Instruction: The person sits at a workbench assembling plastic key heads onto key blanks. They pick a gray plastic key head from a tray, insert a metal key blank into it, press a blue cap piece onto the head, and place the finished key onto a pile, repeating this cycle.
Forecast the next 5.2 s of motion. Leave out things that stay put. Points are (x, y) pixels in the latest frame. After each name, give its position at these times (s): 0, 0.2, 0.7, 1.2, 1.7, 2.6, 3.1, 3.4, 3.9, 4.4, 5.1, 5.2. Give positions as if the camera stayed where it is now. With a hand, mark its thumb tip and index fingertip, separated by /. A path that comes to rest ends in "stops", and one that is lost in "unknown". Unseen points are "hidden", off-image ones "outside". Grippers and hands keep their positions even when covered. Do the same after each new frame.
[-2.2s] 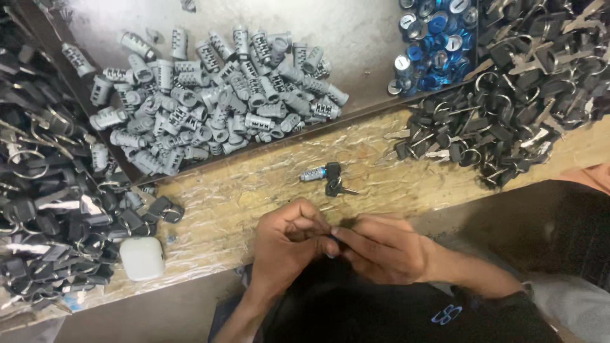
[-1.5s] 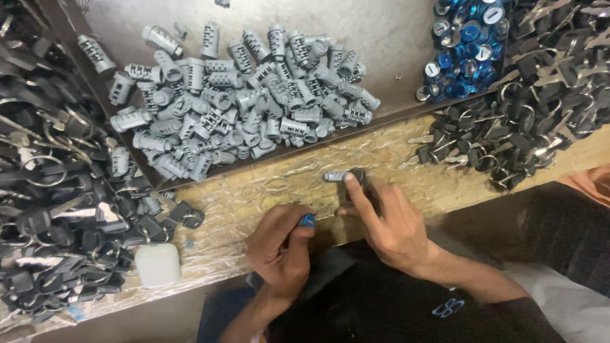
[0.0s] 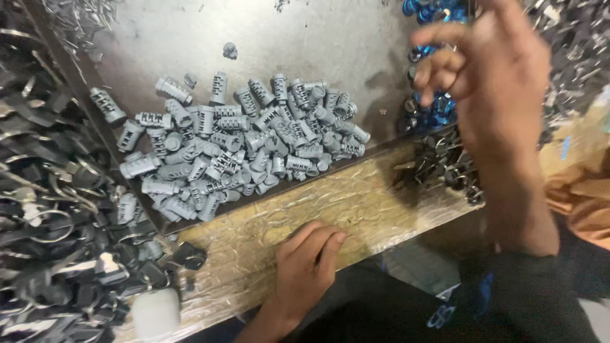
left hand: (342, 233)/(343, 232) (355, 232)/(351, 230) (340, 207)/(333, 216) (332, 195)/(331, 204) (330, 219)/(338, 214) (366, 219)/(365, 220) (361, 238)/(357, 234) (344, 225)/(347, 229) (327, 216)/(326, 216) (316, 213)/(316, 216) (335, 235)/(340, 231) (324, 234)/(331, 229)
right hand: (471, 32)/(458, 4) (394, 110)/(398, 98) (374, 97)/(376, 90) (371, 72)/(377, 67) (365, 214)/(348, 210) (385, 208)/(385, 202) (378, 227)/(382, 224) (354, 222)/(356, 211) unknown

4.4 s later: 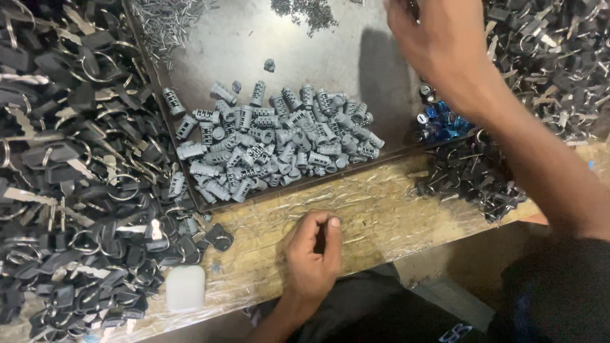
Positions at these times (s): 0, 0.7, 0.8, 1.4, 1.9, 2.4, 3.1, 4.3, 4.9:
gray lock cylinder: hidden hidden hidden hidden (389, 176) (384, 246) (377, 248) (355, 235) (355, 273)
left hand: (334, 220)/(334, 223) (351, 240)/(356, 238) (341, 240)/(347, 236) (336, 222)/(339, 221) (339, 221)/(349, 232) (363, 242)/(369, 249) (378, 258)/(368, 243) (352, 238)/(352, 236) (348, 264)/(344, 259)
right hand: (394, 12)/(398, 14) (359, 246)/(370, 245) (361, 249)/(369, 246) (377, 161)/(378, 140) (388, 176)/(393, 158) (383, 247)/(382, 232) (371, 256)/(376, 239) (422, 105)/(421, 87) (372, 269)/(374, 252)

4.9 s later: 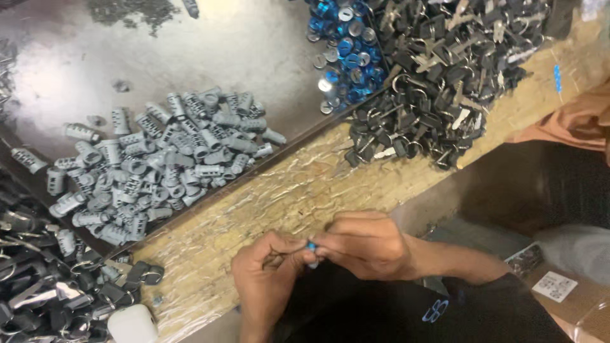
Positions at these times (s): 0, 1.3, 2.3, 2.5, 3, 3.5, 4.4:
gray lock cylinder: (312, 259) (274, 231) (265, 203) stops
blue cap: (312, 246) (281, 229) (272, 197) stops
pair of black-headed keys on a ring: hidden (305, 218) (291, 187) stops
left hand: (311, 248)/(305, 245) (285, 230)/(285, 219) (287, 209)/(274, 200) (282, 207)/(276, 204) (269, 216)/(278, 212) (264, 218)/(263, 216) (260, 220)/(262, 216)
right hand: (323, 253)/(316, 238) (318, 216)/(316, 210) (306, 31)/(289, 15) (300, 39)/(305, 30) (281, 100)/(259, 91) (243, 21)/(220, 19) (241, 31)/(236, 23)

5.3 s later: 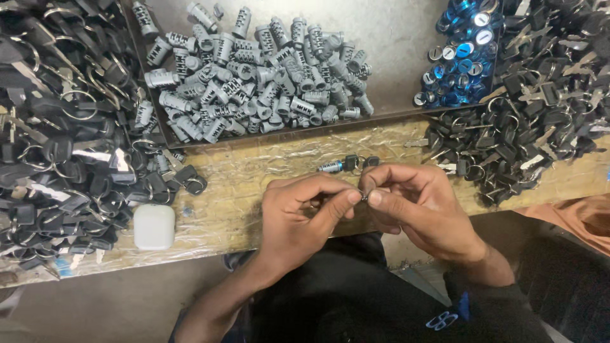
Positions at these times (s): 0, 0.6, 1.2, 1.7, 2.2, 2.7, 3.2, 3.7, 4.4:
left hand: (356, 194)/(355, 195) (330, 179)/(338, 181) (332, 181)/(335, 185) (319, 187)/(327, 184) (327, 201)/(333, 201) (315, 188)/(317, 189) (328, 185)/(325, 184) (310, 184)/(310, 186) (320, 205)/(326, 203)
right hand: (376, 196)/(368, 196) (391, 133)/(384, 131) outside (337, 198)/(331, 174) (342, 209)/(343, 193) (379, 103)/(375, 100) outside (301, 57)/(297, 43) (344, 210)/(349, 203)

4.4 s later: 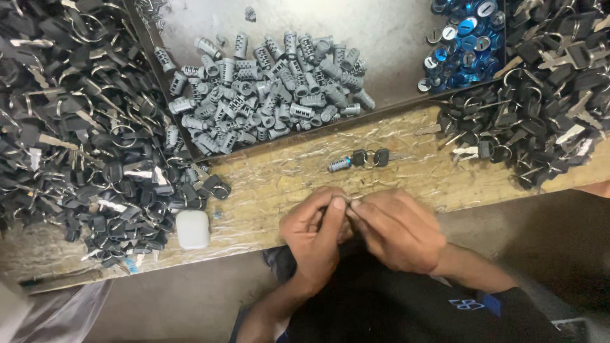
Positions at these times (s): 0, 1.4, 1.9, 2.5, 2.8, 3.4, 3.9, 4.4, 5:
gray lock cylinder: hidden (365, 205) (366, 211) (365, 211) (357, 208) (347, 187) (344, 184) (367, 245) (337, 208)
blue cap: hidden hidden hidden hidden hidden hidden (394, 35) (368, 231) (340, 206)
left hand: (340, 201)/(346, 199) (354, 206)/(364, 217) (357, 206)/(353, 210) (363, 210)/(358, 206) (357, 213)/(353, 208) (349, 190)/(348, 185) (341, 184)/(342, 177) (368, 236)/(358, 228) (339, 204)/(344, 200)
right hand: (361, 204)/(364, 197) (385, 212)/(381, 193) (375, 216)/(371, 199) (377, 220)/(379, 205) (357, 219)/(369, 202) (429, 48)/(417, 32) (403, 51)/(395, 35) (378, 254)/(378, 227) (386, 174)/(384, 147)

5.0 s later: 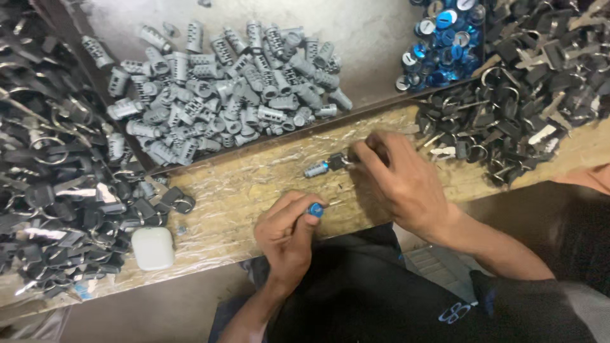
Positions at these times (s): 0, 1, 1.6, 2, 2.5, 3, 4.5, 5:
gray lock cylinder: (315, 171) (353, 184) hidden hidden hidden hidden hidden hidden
blue cap: (325, 166) (353, 192) hidden hidden hidden hidden hidden hidden
pair of black-headed keys on a ring: (347, 160) (350, 216) hidden hidden hidden hidden hidden hidden
gray lock cylinder: (313, 213) (311, 228) hidden hidden hidden hidden hidden hidden
blue cap: (315, 209) (318, 227) hidden hidden hidden hidden hidden hidden
left hand: (315, 207)/(320, 202) (319, 222)/(319, 209) (319, 187)/(323, 193) (322, 185)/(324, 193) (348, 199)/(355, 195) (327, 196)/(333, 196) (310, 186)/(310, 189) (334, 204)/(337, 206)
right hand: (363, 174)/(360, 147) (345, 215)/(360, 214) outside unknown

